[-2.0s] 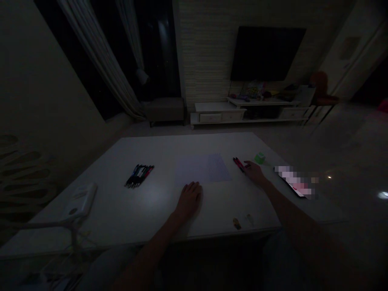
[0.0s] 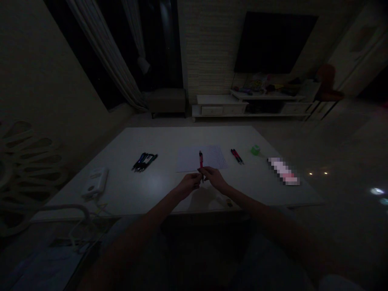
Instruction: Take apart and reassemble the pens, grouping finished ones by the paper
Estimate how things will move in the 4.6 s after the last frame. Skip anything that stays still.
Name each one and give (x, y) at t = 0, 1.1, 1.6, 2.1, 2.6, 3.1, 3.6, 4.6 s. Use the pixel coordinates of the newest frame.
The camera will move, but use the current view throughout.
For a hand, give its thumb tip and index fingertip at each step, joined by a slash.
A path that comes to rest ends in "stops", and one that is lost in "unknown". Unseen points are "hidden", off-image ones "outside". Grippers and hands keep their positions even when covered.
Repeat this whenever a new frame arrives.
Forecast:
red click pen: (201, 164) (203, 170) (202, 171) (200, 171) stops
left hand: (204, 175)/(204, 181) (197, 173)/(199, 174) (197, 175)/(199, 174) (198, 173)/(197, 179) (196, 174)/(196, 176) stops
right hand: (202, 170)/(198, 172) (209, 166)/(213, 175) (209, 166)/(213, 175) (205, 168)/(207, 177) (203, 171)/(204, 175) stops

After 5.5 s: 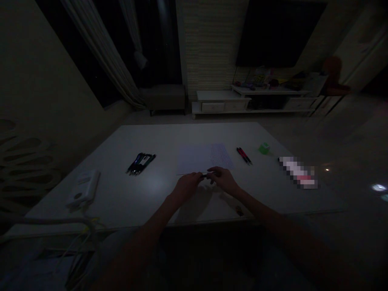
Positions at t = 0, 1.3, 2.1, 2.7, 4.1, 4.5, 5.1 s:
red click pen: (202, 175) (201, 177) (198, 176) (192, 175) (197, 182) (202, 183) (200, 186)
thin ink refill: hidden hidden (204, 175) (199, 175) (212, 182) stops
left hand: (203, 180)/(202, 179) (203, 181)/(203, 179) (199, 179)/(200, 180) (192, 179)/(193, 180) (197, 185)/(198, 186) (207, 188)/(208, 187) unknown
right hand: (208, 174)/(208, 175) (207, 178)/(207, 175) (212, 176)/(210, 174) (214, 176)/(214, 174) (220, 181)/(220, 183) (221, 180)/(221, 179) (254, 171)/(253, 170)

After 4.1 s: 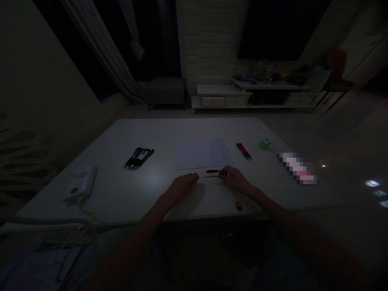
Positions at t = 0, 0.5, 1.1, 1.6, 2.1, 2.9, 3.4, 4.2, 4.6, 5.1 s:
red click pen: (196, 177) (201, 178) (199, 181) (201, 184) (192, 174) (194, 172) (199, 175) (194, 171) (195, 172) (195, 174)
thin ink refill: (211, 177) (213, 177) (212, 176) (212, 176) (213, 174) (208, 173) (208, 175) (201, 168) (201, 171) (201, 172)
left hand: (195, 180)/(196, 181) (206, 183)/(207, 182) unknown
right hand: (219, 177)/(218, 178) (220, 175)/(220, 175) (253, 167)/(252, 165) (222, 177)/(223, 174) (220, 175)/(219, 175) (218, 174)/(217, 174) (216, 175)/(215, 175) (215, 177)/(217, 175) (215, 176)/(213, 176) (211, 184)/(211, 181)

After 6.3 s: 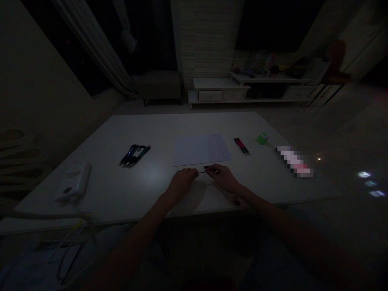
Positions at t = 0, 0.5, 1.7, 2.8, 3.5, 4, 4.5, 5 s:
red click pen: (197, 173) (197, 171) (198, 173) (200, 171) (201, 172) (202, 173) (201, 172) (205, 168)
left hand: (197, 177)/(197, 176) (197, 174)/(197, 175) (198, 177)/(198, 173) (199, 175)/(199, 173) (199, 177)/(200, 174) (200, 177)/(201, 174) (200, 177)/(201, 174) (205, 175)/(201, 160)
right hand: (207, 172)/(205, 172) (210, 171)/(209, 166) (206, 173)/(205, 172) (206, 169)/(210, 179) (205, 169)/(210, 179) (206, 168)/(211, 179) (205, 168)/(210, 177) (210, 172)/(206, 164)

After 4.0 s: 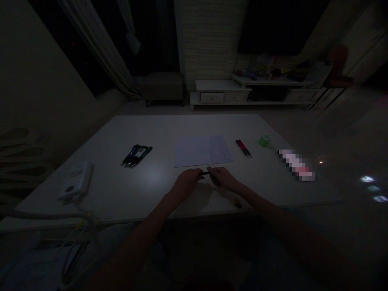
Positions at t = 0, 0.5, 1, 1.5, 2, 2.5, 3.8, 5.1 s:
red click pen: (204, 174) (203, 173) (208, 169) (232, 148) (243, 150) (241, 150) (227, 158) (239, 145)
left hand: (202, 178)/(202, 175) (202, 178)/(203, 175) (207, 176)/(203, 161) (202, 177)/(205, 168) (201, 178)/(206, 173) (202, 182)/(207, 175) (202, 182)/(207, 177) (199, 175)/(204, 170)
right hand: (208, 169)/(213, 180) (207, 169)/(212, 178) (212, 173)/(208, 165) (226, 150)/(224, 146) (250, 139)/(247, 153) (249, 140)/(244, 151) (218, 161)/(217, 164) (238, 152)/(242, 139)

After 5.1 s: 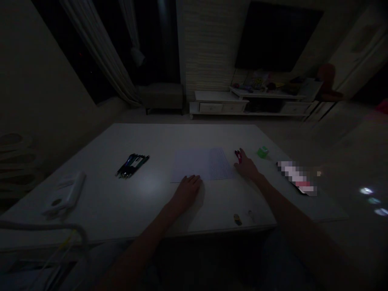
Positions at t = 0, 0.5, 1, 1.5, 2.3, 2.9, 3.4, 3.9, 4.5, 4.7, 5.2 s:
black and white pen: hidden hidden (129, 167) (166, 155) (204, 180) (202, 181) (202, 183) (200, 184) (201, 182) (201, 184) (200, 181)
left hand: (197, 188)/(202, 182) (147, 164)/(147, 163) (132, 172)/(128, 173) (170, 164)/(171, 168) (200, 186)/(200, 182) (198, 184)/(199, 187) (197, 187)/(198, 187) (197, 187)/(198, 187) (197, 187)/(200, 185) (196, 187)/(200, 186) (194, 184)/(195, 188)
right hand: (237, 163)/(241, 150) (237, 160)/(238, 153) (237, 158)/(238, 154) (214, 169)/(211, 174) (210, 172)/(214, 185) (208, 175)/(210, 185) (205, 182)/(205, 185) (204, 183)/(205, 184) (205, 183)/(205, 182) (205, 182)/(206, 186) (211, 180)/(211, 178)

